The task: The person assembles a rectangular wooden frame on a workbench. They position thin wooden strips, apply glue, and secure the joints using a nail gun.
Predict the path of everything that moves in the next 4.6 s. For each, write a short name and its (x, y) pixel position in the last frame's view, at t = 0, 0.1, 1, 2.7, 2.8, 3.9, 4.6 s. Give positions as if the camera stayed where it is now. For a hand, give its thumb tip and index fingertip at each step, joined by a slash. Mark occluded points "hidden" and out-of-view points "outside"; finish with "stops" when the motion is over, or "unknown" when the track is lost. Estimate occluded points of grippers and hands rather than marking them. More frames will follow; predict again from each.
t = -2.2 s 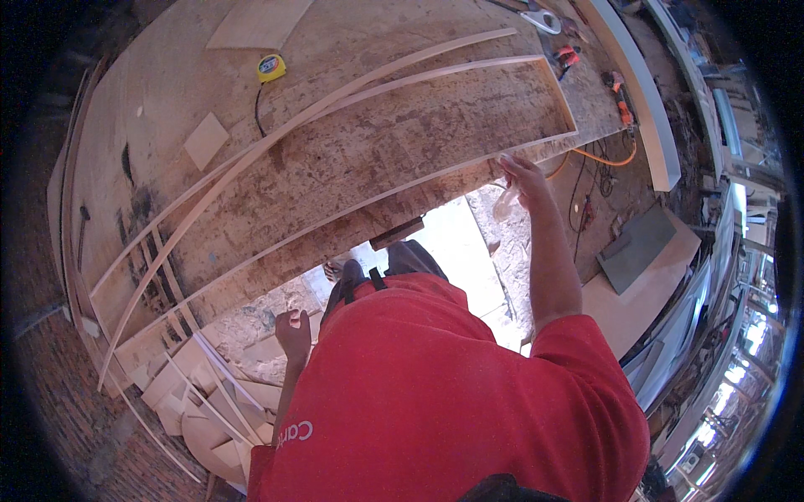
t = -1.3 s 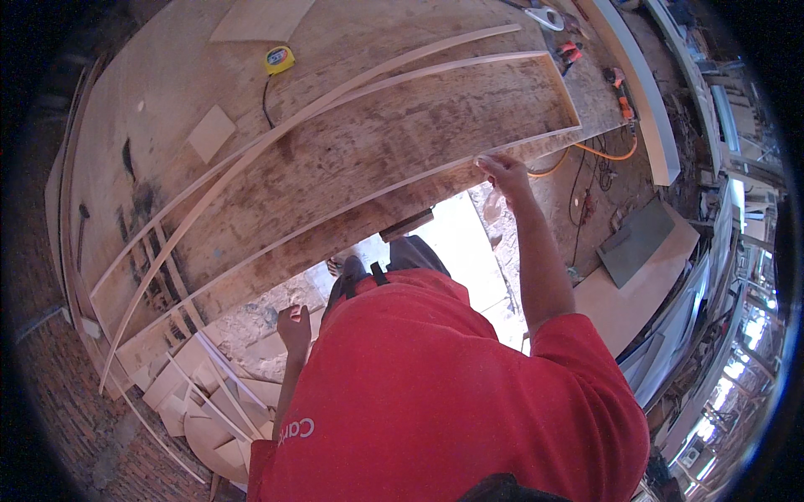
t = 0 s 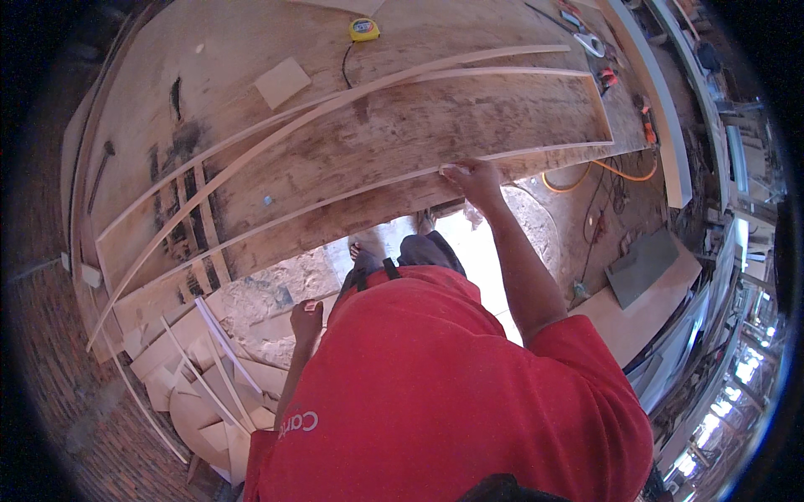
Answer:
clear plastic glue bag: (471, 211) (466, 214) (331, 210) (140, 281) (140, 287) (141, 292) (129, 288)
left hand: (319, 302)/(312, 302) (318, 305)/(311, 304) (338, 330)/(337, 330) (170, 359)/(172, 355) (168, 357)/(170, 353) (190, 363)/(193, 361) (193, 365)/(196, 362)
right hand: (446, 173)/(455, 165) (437, 175)/(446, 168) (329, 217)/(329, 208) (121, 268)/(127, 261) (123, 278)/(129, 271) (128, 282)/(132, 273) (129, 295)/(132, 285)

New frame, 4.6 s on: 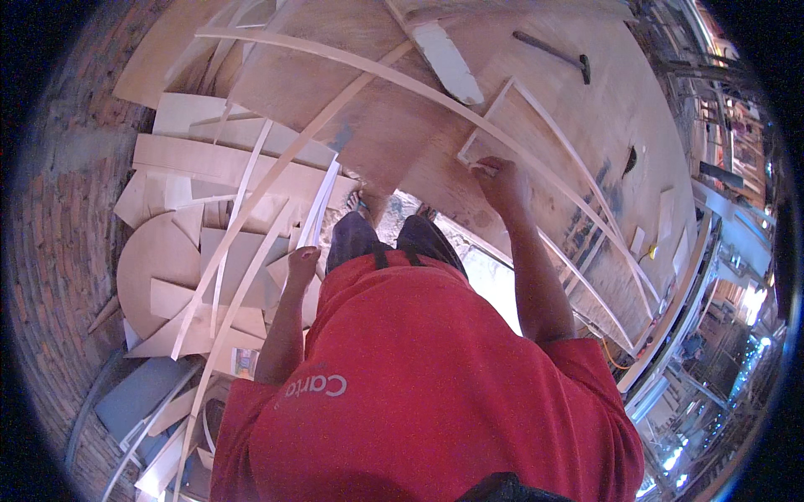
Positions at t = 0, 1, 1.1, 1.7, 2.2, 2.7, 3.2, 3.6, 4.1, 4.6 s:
clear plastic glue bag: (481, 168) (521, 214) (526, 222) (547, 246) (564, 262) (577, 276) (588, 289) (592, 294) (598, 302) (604, 310)
left hand: (319, 251)/(318, 249) (327, 258)/(323, 255) (332, 256)/(330, 255) (350, 256)/(345, 251) (364, 257)/(358, 251) (380, 243)/(375, 239) (387, 226)/(381, 225) (412, 246)/(409, 244) (427, 257)/(423, 254) (429, 260)/(425, 256)
right hand: (472, 171)/(480, 166) (519, 215)/(521, 210) (524, 222)/(527, 217) (546, 245)/(548, 241) (566, 261)/(565, 257) (576, 276)/(576, 275) (583, 287)/(584, 286) (587, 293)/(588, 290) (595, 300)/(595, 299) (601, 308)/(601, 305)

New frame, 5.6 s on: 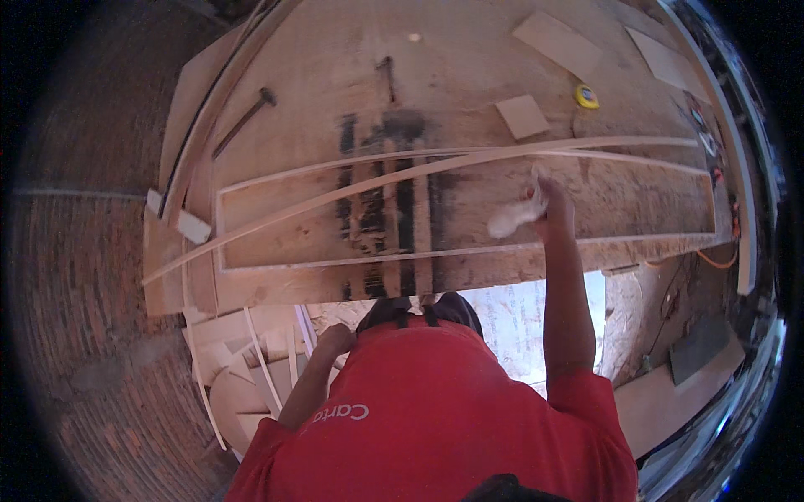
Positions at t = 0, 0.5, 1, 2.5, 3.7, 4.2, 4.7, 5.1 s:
clear plastic glue bag: (519, 215) (456, 64) stops
long thin wooden strip: (389, 178) (422, 170) (456, 147) (469, 219) stops
left hand: (352, 340)/(345, 340) (360, 205)/(352, 187) (355, 183)/(355, 177) (313, 258)/(314, 242) (356, 252)/(359, 238) (360, 251)/(361, 238) stops
right hand: (548, 173)/(539, 172) (475, 204)/(485, 198) (478, 294)/(489, 289) (501, 231)/(539, 233) (530, 230)/(557, 241) (531, 227)/(566, 241) stops

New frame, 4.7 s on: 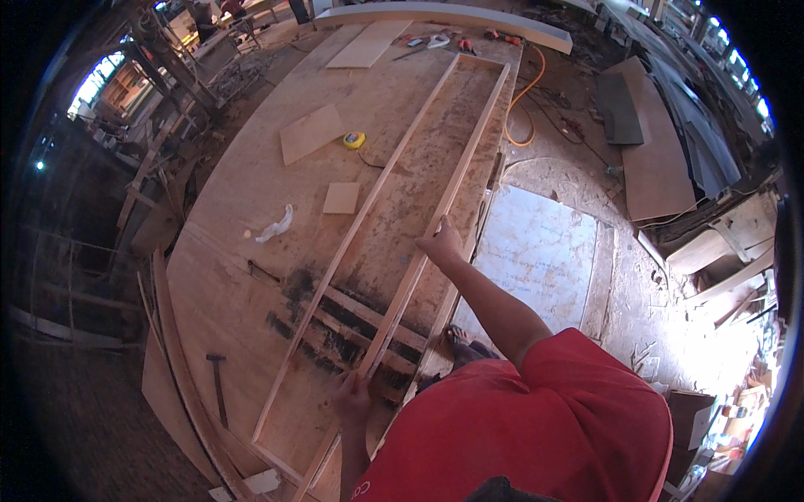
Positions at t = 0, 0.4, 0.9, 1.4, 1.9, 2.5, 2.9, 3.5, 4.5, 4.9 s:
long thin wooden strip: (404, 289) (402, 290) (403, 295) (403, 299) (406, 299) (408, 293) (489, 108) stops
left hand: (365, 381)/(358, 373) (363, 378)/(357, 372) (366, 377)/(361, 373) (367, 378)/(363, 374) (372, 377)/(367, 377) (381, 375)/(355, 355) (375, 359)/(358, 353) (527, 266)/(526, 266) (537, 93)/(534, 84) (514, 107)/(510, 105)
right hand: (418, 241)/(445, 218) (414, 243)/(443, 218) (416, 246)/(446, 221) (417, 248)/(446, 224) (421, 246)/(448, 224) (422, 245)/(446, 227) (495, 282)/(506, 276) (561, 268)/(563, 269) (597, 178)/(596, 178) (541, 75)/(541, 72)

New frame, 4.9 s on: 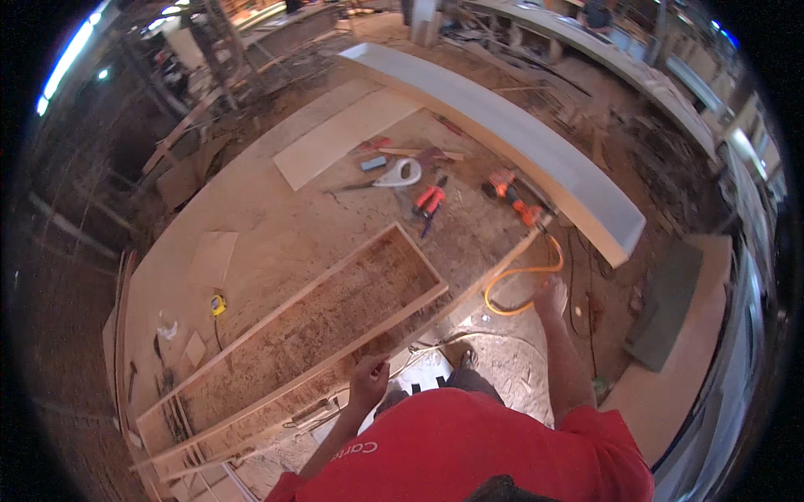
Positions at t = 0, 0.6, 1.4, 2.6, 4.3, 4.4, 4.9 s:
orange pneumatic nail gun: (516, 198) (507, 193) (419, 257) (381, 278) (494, 265) (503, 260) (487, 226)
left hand: (387, 364)/(386, 356) (397, 381)/(392, 373) (394, 278)/(417, 280) (327, 300)/(357, 305) (432, 287)/(433, 291) (430, 291)/(422, 290) (430, 310)/(419, 296)
right hand: (539, 284)/(546, 276) (516, 213)/(521, 208) (458, 255)/(448, 263) (409, 346)/(417, 338) (500, 273)/(495, 262) (507, 268)/(502, 256) (482, 240)/(470, 212)

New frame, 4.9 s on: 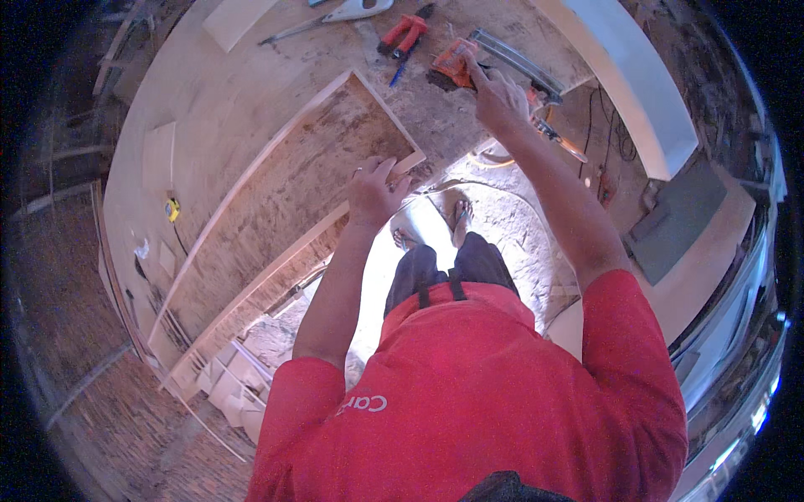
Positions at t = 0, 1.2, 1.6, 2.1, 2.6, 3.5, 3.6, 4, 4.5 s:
left hand: (405, 180)/(391, 160) (404, 170)/(402, 162) (412, 171)/(407, 163) (417, 164)/(411, 161) (419, 164)/(412, 160) (423, 165)/(414, 161) stops
right hand: (481, 92)/(466, 54) (431, 161)/(424, 152) (431, 159)/(431, 153) (434, 157)/(436, 151) (437, 162)/(433, 155) (422, 155)/(433, 152) stops

